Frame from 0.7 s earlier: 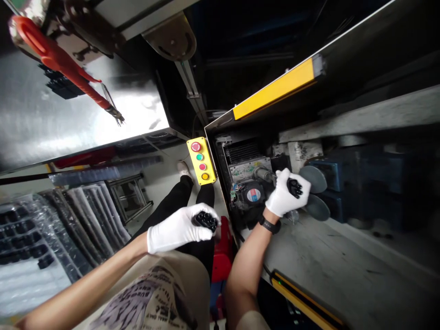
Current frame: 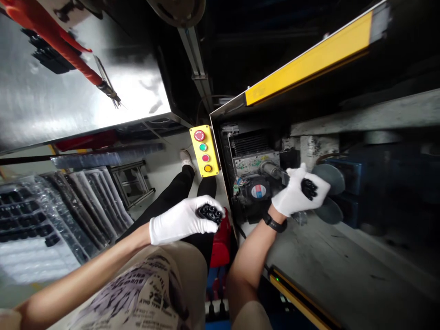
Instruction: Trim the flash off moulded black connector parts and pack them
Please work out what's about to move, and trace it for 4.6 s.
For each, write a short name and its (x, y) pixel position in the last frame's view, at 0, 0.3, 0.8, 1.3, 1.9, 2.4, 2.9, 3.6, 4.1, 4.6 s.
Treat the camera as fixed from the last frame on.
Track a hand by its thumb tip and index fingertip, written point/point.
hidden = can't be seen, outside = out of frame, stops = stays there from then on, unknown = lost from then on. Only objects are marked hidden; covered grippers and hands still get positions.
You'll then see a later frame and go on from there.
black moulded connector part: (210, 214) (219, 223) (220, 220) (217, 213) (70, 154) outside outside stops
black moulded connector part: (309, 189) (308, 191) (309, 190) (311, 190) (109, 148) outside outside stops
black moulded connector part: hidden hidden hidden hidden hidden hidden hidden (66, 86) (38, 122) (134, 187)
left hand: (219, 232)/(222, 217) (227, 241)/(230, 225) (229, 241)/(233, 225) (227, 229)/(228, 215) (112, 156)/(114, 153) (21, 110)/(10, 101) (22, 105)/(16, 101) (66, 95)/(70, 92) (46, 127)/(61, 121) (145, 205)/(157, 182)
right hand: (313, 166)/(300, 177) (308, 168)/(302, 176) (306, 170)/(303, 178) (308, 170)/(308, 179) (87, 150)/(92, 136) outside (30, 86)/(42, 88) unknown

